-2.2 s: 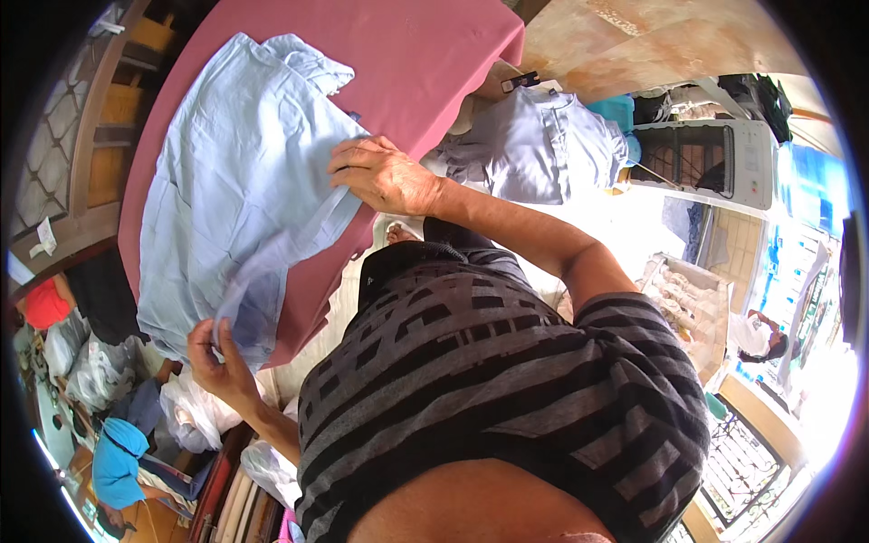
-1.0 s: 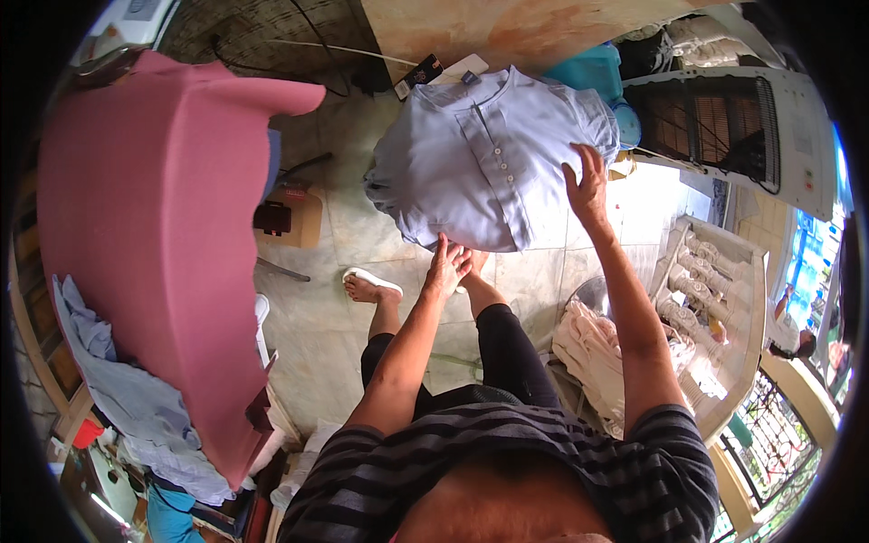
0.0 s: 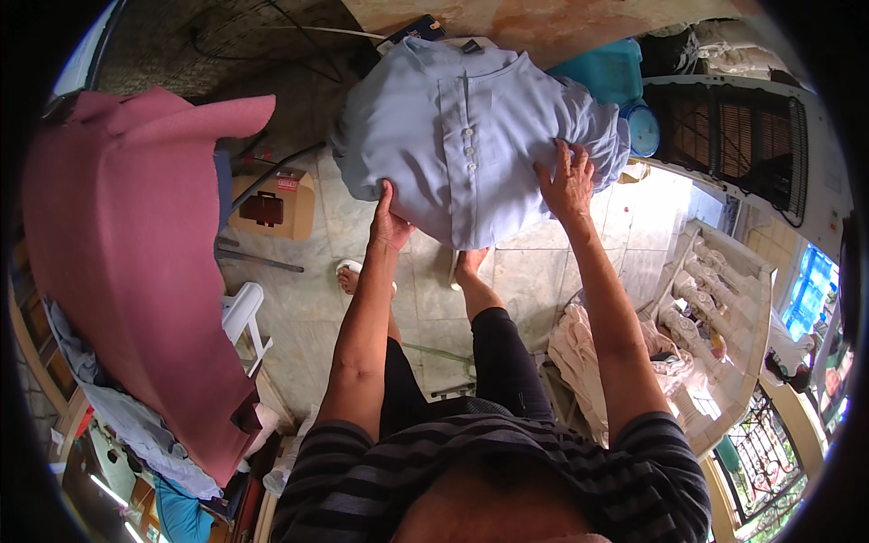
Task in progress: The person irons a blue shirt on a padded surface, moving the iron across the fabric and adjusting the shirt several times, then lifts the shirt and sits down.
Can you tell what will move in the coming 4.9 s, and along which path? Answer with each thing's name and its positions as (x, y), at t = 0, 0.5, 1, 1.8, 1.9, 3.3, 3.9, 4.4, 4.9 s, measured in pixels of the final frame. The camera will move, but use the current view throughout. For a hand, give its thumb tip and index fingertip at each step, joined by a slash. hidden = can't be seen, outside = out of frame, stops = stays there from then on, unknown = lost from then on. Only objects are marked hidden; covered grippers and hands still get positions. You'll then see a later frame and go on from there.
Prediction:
light blue buttoned shirt: (125, 418) (125, 418) (125, 418) (125, 418) (125, 418) (125, 418) (125, 418) (125, 418) (146, 422)
stack of pale blue shirts: (478, 143) (464, 143) (461, 142) stops
left hand: (382, 182)/(404, 177) (401, 196)/(353, 203) (486, 151)/(477, 119) (483, 123)/(481, 101) (484, 123)/(481, 101) (468, 126)/(472, 102) (373, 338)/(379, 326) (170, 464)/(155, 460) (203, 455)/(189, 454)
right hand: (538, 167)/(558, 139) (516, 115)/(516, 82) (487, 99)/(485, 75) (496, 104)/(487, 84) (497, 106)/(486, 85) (546, 98)/(548, 86) (389, 303)/(364, 299) (103, 390)/(94, 396) (182, 419)/(158, 414)

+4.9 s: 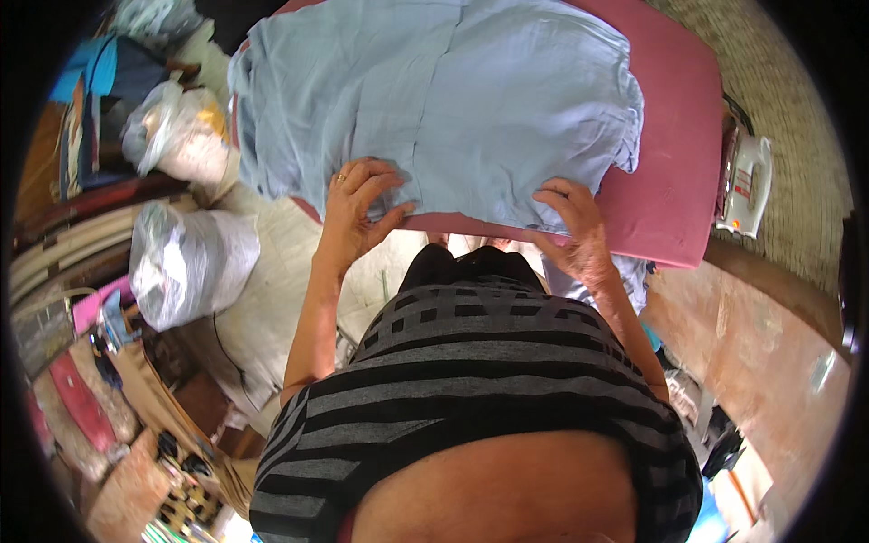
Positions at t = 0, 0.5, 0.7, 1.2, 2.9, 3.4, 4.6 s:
light blue buttoned shirt: (434, 109) (428, 109) (422, 101) (418, 87) (53, 279) (478, 82) (483, 101)
left hand: (405, 202)/(401, 181) (389, 180)/(384, 177) (404, 195)/(389, 177) (309, 136)/(311, 107) unknown
right hand: (533, 225)/(540, 199) (539, 202)/(539, 190) (536, 198)/(541, 187) (655, 128)/(637, 128) unknown

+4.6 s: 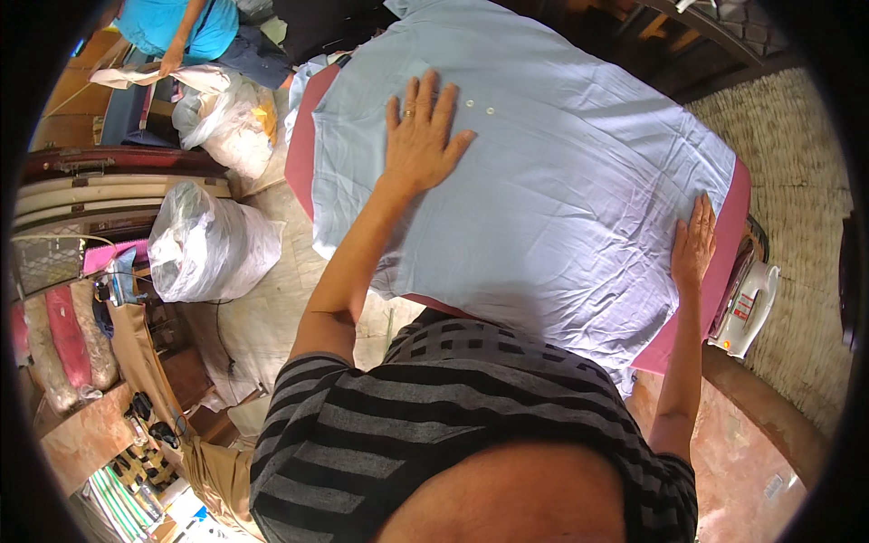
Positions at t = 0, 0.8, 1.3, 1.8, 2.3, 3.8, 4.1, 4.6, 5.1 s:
light blue buttoned shirt: (523, 183) (508, 174) (525, 194) stops
white electric iron: (745, 307) (745, 307) (745, 307) (745, 307) (745, 307) (703, 260) (699, 241) (678, 204) (676, 220)
left hand: (473, 134)/(456, 87) (304, 110)/(293, 119) (439, 50)/(404, 54) (479, 48)/(455, 31) (541, 133)/(548, 101) (593, 156)/(604, 125) (572, 140)/(581, 110) (577, 153)/(586, 112) (577, 153)/(588, 112)
right hand: (682, 220)/(700, 196) (686, 215)/(702, 193) (683, 224)/(702, 200) (675, 219)/(697, 200) (674, 225)/(696, 200) (714, 231)/(724, 227) (710, 199)/(711, 206) (679, 166)/(684, 170) (679, 179)/(684, 183)

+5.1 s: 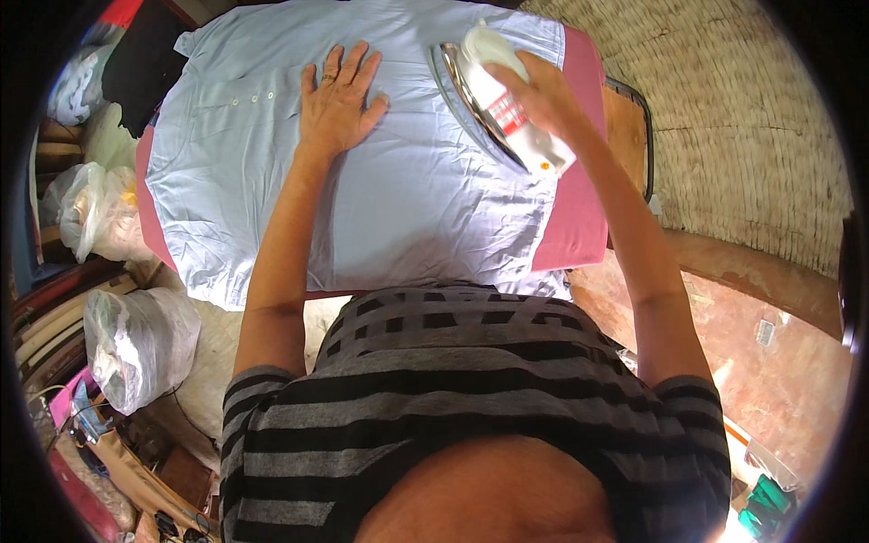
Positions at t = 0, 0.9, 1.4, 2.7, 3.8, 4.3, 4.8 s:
white electric iron: (502, 106) (466, 58) (548, 86) (516, 103) (472, 96) (354, 97) (358, 98)
left hand: (382, 95)/(378, 53) (363, 92)/(358, 52) (359, 89)/(361, 51) (358, 85)/(361, 51) (180, 126)/(178, 134) (187, 126)/(184, 133) (216, 89)/(200, 101)
right hand: (486, 65)/(503, 70) (440, 22)/(445, 20) (554, 76)/(552, 65) (508, 90)/(522, 81) (465, 77)/(478, 72) (323, 84)/(358, 76) (331, 86)/(367, 79)

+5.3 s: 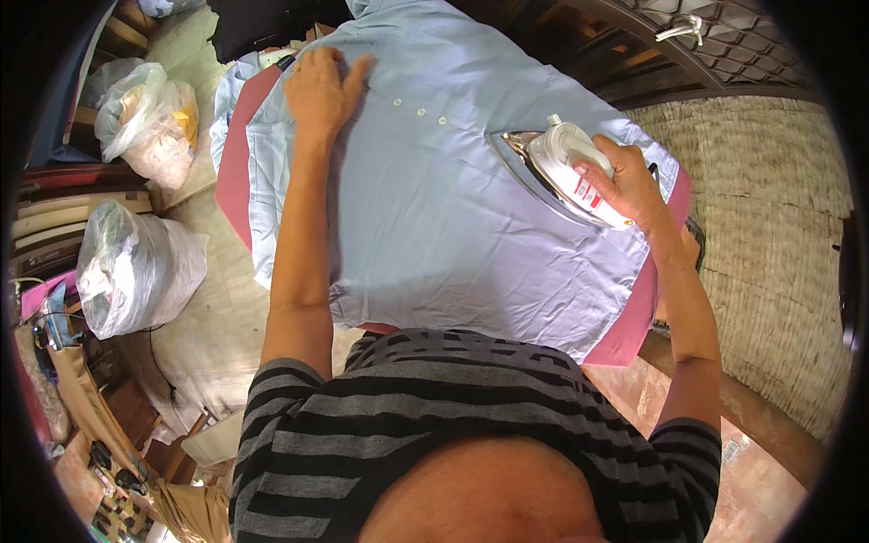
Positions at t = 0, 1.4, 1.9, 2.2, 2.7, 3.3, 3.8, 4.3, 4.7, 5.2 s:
white electric iron: (568, 174) (515, 122) (511, 108) (492, 107) (520, 141) (525, 145) (542, 155) (538, 166) (511, 117) (583, 191)
left hand: (353, 51)/(336, 62) (355, 52)/(337, 66) (352, 45)/(341, 46) (330, 52)/(315, 46) (357, 57)/(340, 49) (345, 56)/(329, 51) (322, 54)/(314, 50) (350, 55)/(334, 61) (348, 52)/(329, 57) (358, 50)/(330, 44)
right hand: (573, 165)/(587, 162) (509, 103)/(524, 101) (485, 78)/(491, 81) (448, 78)/(467, 74) (481, 100)/(494, 102) (489, 101)/(497, 102) (520, 122)/(524, 113) (526, 135)/(535, 133) (486, 84)/(502, 86) (585, 153)/(583, 151)

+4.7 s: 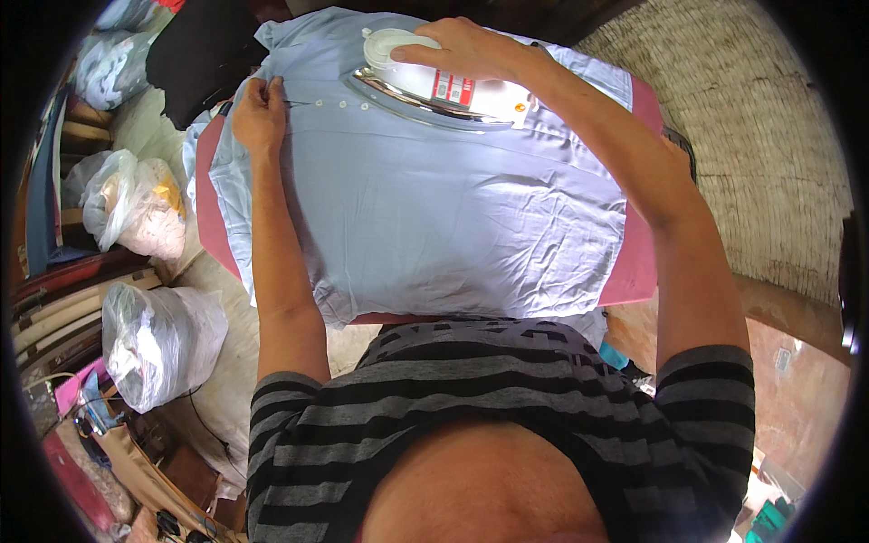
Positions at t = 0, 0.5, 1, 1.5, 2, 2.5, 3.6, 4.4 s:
white electric iron: (434, 81) (533, 127) (623, 167) (570, 145) (597, 175) (595, 145) (547, 118) (563, 110)
left hand: (278, 80)/(265, 91) (286, 75)/(261, 79) (489, 131)/(477, 92) (482, 130)/(470, 91) (496, 140)/(514, 112) (462, 138)/(469, 120) (405, 108)/(405, 87) (387, 108)/(391, 88)
right hand: (395, 59)/(420, 58) (515, 87)/(521, 90) (629, 126)/(627, 139) (574, 105)/(573, 106) (607, 135)/(603, 147) (600, 125)/(603, 120) (533, 82)/(537, 74) (547, 86)/(549, 79)

